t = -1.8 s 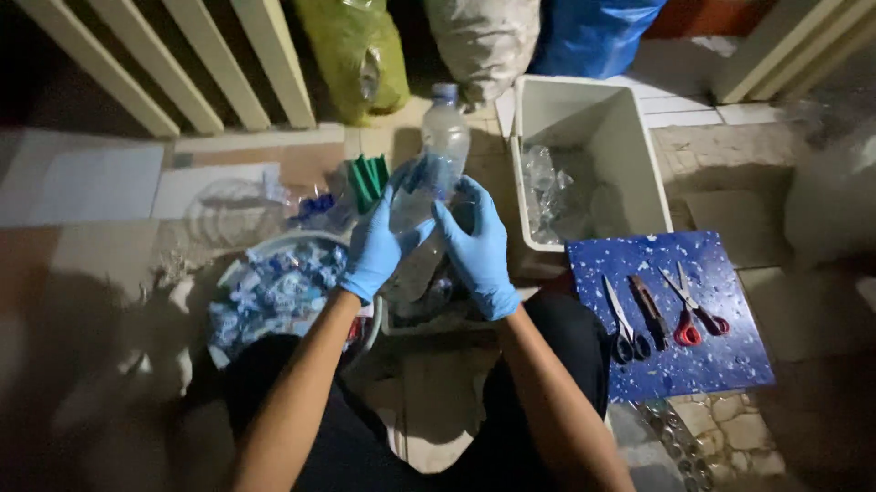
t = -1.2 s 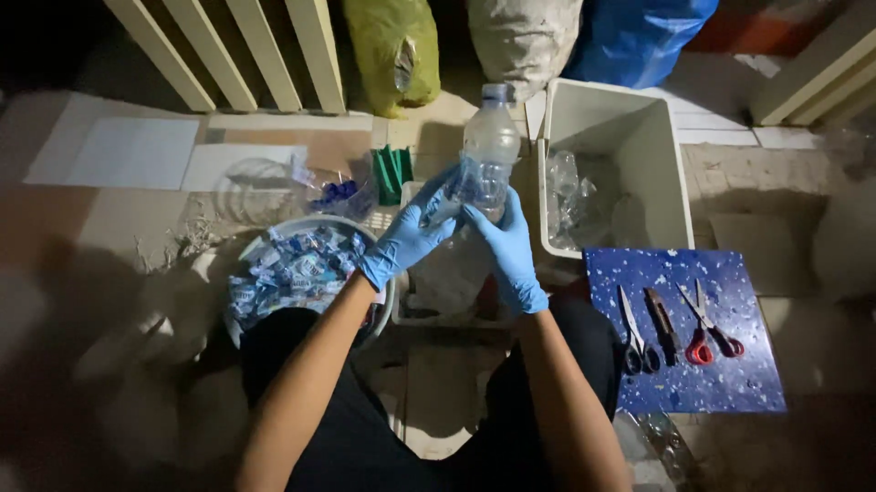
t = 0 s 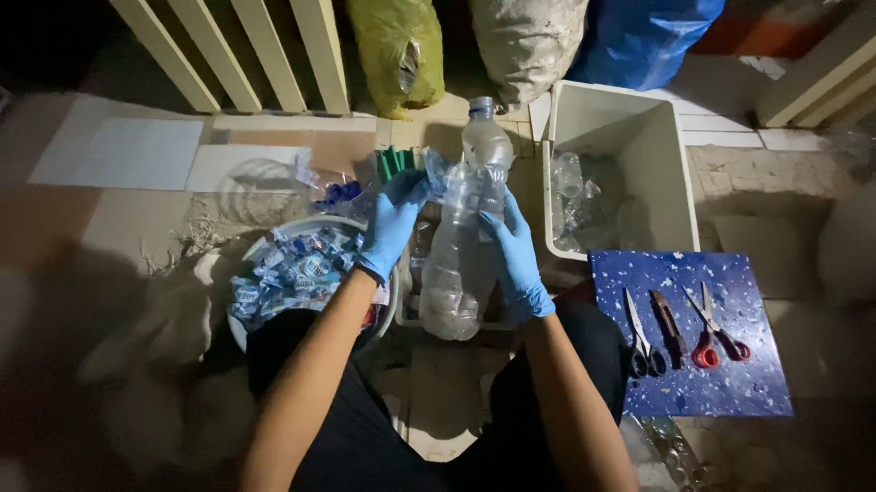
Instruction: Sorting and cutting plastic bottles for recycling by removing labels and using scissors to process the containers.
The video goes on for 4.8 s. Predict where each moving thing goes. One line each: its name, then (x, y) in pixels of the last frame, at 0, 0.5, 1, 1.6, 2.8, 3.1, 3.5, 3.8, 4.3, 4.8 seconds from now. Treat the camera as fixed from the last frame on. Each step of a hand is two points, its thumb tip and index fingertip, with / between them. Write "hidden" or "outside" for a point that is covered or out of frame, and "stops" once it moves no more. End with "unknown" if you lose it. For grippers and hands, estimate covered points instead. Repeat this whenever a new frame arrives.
large clear plastic bottle: (467, 221) (463, 237) (430, 252) (362, 275) (353, 252) (392, 233) (452, 218) (517, 194) (600, 182) hidden
blue bottle label: (434, 174) (400, 179) (348, 209) (291, 242) (272, 264) hidden hidden hidden hidden hidden
left hand: (434, 182)/(429, 178) (401, 182)/(395, 179) (339, 213)/(338, 212) (274, 235)/(270, 235) (274, 251)/(261, 250) (362, 261)/(359, 241) (451, 275)/(437, 258) (506, 236)/(489, 229) (583, 195)/(564, 182) (492, 207)/(487, 197)
right hand: (483, 217)/(501, 185) (498, 210)/(467, 206) (455, 239)/(446, 229) (374, 238)/(363, 257) (371, 221)/(356, 231) (393, 213)/(412, 214) (458, 210)/(486, 207) (507, 204)/(527, 195) (578, 210)/(588, 200) (595, 212)/(603, 203)

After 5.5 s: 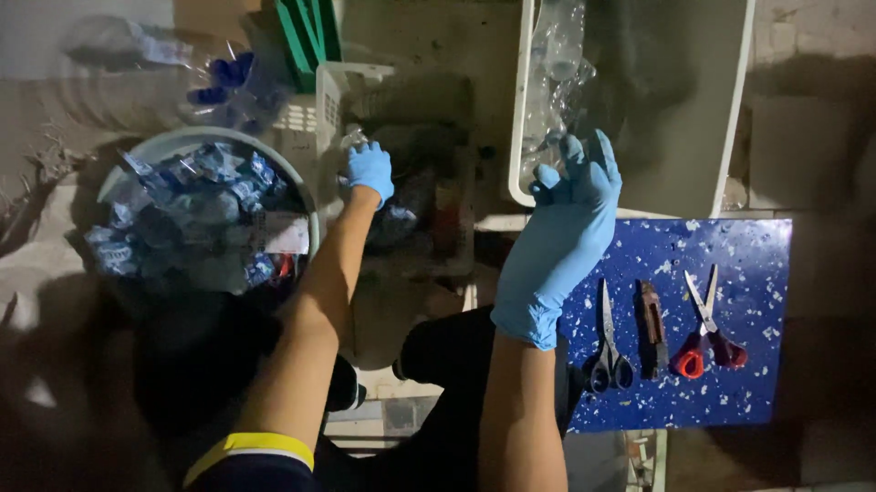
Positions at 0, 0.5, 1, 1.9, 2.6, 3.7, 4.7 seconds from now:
small crumpled clear bottle: (356, 144) (351, 146) (380, 141) (372, 116) (641, 19) (565, 132) (565, 132)
left hand: (386, 181)/(383, 156) (378, 175)/(377, 174) (372, 160)/(363, 144) (332, 163)/(316, 133) (347, 197)/(363, 173) (393, 189)/(392, 172) (338, 95)/(340, 88)
right hand: (583, 153)/(595, 130) (573, 140)/(588, 123) (570, 154)/(580, 130) (340, 249)/(367, 203) (581, 139)/(620, 140) (544, 150)/(521, 144) (539, 165)/(515, 155)

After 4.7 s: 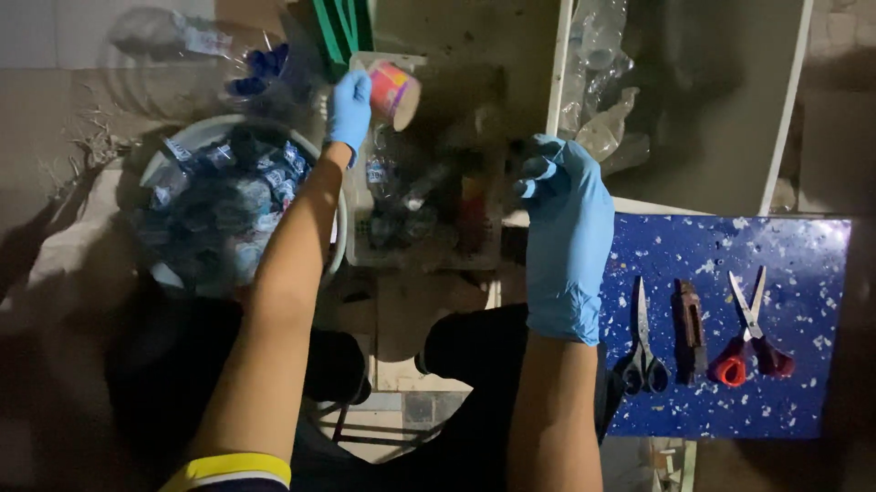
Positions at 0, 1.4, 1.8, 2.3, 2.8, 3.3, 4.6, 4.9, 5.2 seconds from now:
small clear plastic cup: hidden hidden (418, 215) (384, 138) hidden hidden hidden hidden hidden
dirty bottle with pale cap: hidden hidden hidden hidden hidden (452, 192) (393, 108) (361, 102) (352, 126)
blue and yellow bottle label: hidden hidden hidden hidden hidden hidden (391, 79) (362, 80) (351, 105)
black-handled scissors: (642, 348) (642, 348) (642, 348) (642, 348) (642, 348) (642, 348) (642, 348) (642, 348) (671, 333)
left hand: (367, 82)/(369, 75) (414, 215)/(399, 219) (427, 226)/(408, 226) (386, 148)/(383, 144) (358, 56)/(358, 49) (436, 195)/(432, 167) (388, 114)/(410, 109) (359, 114)/(365, 78) (333, 134)/(377, 106)
right hand: (570, 151)/(544, 141) (540, 135)/(515, 123) (537, 134)/(506, 124) (540, 141)/(511, 130) (537, 143)/(508, 131) (526, 147)/(499, 133) (849, 264)/(825, 254) (661, 342)/(679, 339) (648, 343)/(684, 330)

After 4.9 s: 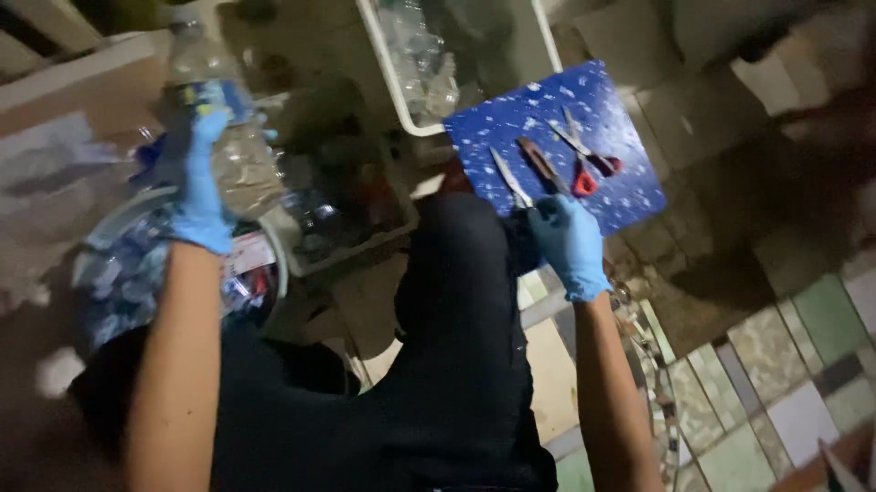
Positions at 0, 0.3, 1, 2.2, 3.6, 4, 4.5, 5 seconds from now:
dirty bottle with pale cap: (219, 116) (213, 123) (133, 135) (166, 158) (184, 157) stops
blue and yellow bottle label: (212, 100) (205, 108) (124, 125) (155, 141) (176, 143) stops
black-handled scissors: (520, 198) (528, 202) (261, 147) (264, 198) (261, 196) stops
left hand: (219, 121)/(217, 102) (198, 128)/(227, 107) (118, 152)/(154, 116) (127, 159)/(190, 126) (151, 157)/(203, 122) (161, 159)/(209, 124) (157, 154)/(214, 127) (153, 153)/(207, 121)
right hand: (528, 213)/(540, 206) (525, 221)/(547, 204) (315, 201)/(306, 155) (297, 233)/(304, 224) (295, 225)/(310, 220) (293, 223)/(309, 217) stops

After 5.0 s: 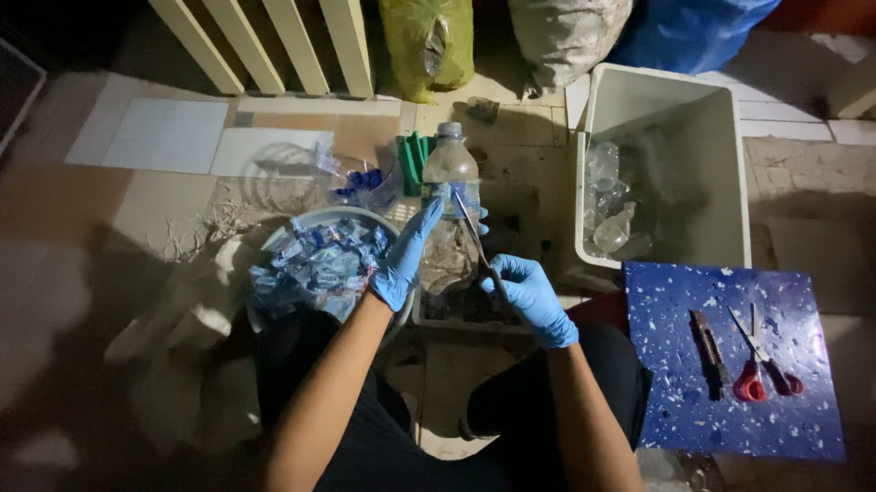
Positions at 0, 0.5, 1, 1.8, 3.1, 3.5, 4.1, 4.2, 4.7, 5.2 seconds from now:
dirty bottle with pale cap: (449, 212) (452, 211) (451, 213) (460, 220) (429, 213) (448, 213) (443, 201) (433, 197) (423, 188) (399, 194)
blue and yellow bottle label: (450, 198) (453, 197) (453, 199) (474, 210) hidden (464, 196) (433, 224) (424, 221) (298, 229) (302, 269)
black-handled scissors: (480, 254) (483, 252) (482, 254) (485, 249) (658, 342) (674, 353) stops
left hand: (436, 200)/(472, 193) (438, 202)/(472, 193) (444, 208)/(477, 202) (451, 225)/(466, 211) (396, 224)/(413, 203) (442, 218)/(452, 203) (419, 222)/(430, 215) (412, 213)/(417, 218) (312, 220)/(309, 224) (324, 263)/(321, 272)
right hand: (479, 284)/(491, 285) (481, 282)/(491, 284) (480, 282)/(492, 286) (485, 281)/(496, 283) (669, 352)/(669, 359) (548, 270)/(558, 253) (419, 259)/(441, 233) (419, 256)/(435, 235) (411, 247)/(424, 229) (390, 250)/(404, 235)

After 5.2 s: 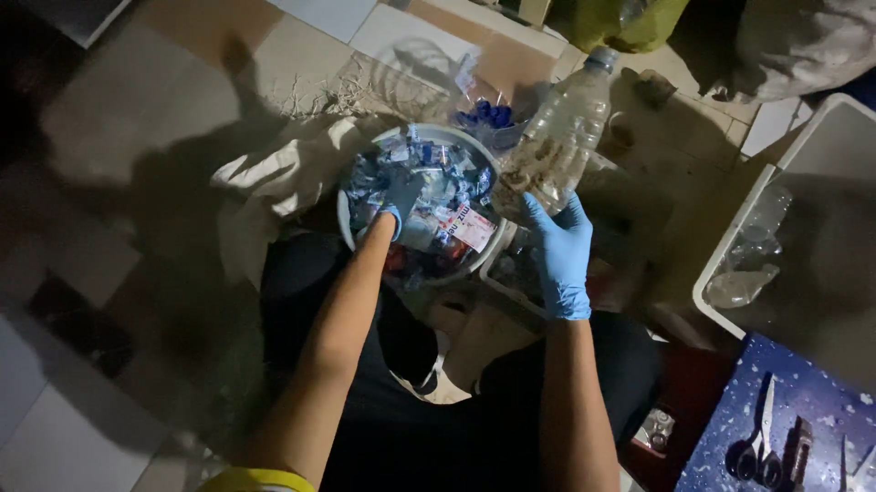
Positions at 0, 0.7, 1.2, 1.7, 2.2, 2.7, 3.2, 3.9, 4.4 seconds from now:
dirty bottle with pale cap: (557, 137) (649, 160) (841, 209) (818, 217) stops
large cloudy plastic bottle: hidden hidden hidden hidden (596, 186) (590, 202) (715, 149) outside (841, 168)
left hand: (425, 173)/(419, 181) (499, 223)/(510, 193) (537, 260)/(536, 253) (542, 275)/(532, 274) (632, 193)/(602, 206) (624, 197)/(594, 210) (734, 171)/(699, 163) (667, 194)/(656, 183) (541, 243)/(532, 236)
right hand: (519, 194)/(539, 184) (613, 207)/(625, 207) (853, 253)/(843, 270) (740, 225)/(731, 230) (740, 225)/(726, 234) (743, 225)/(730, 237) (736, 219)/(788, 228) (808, 249)/outside (806, 250)/(813, 264)

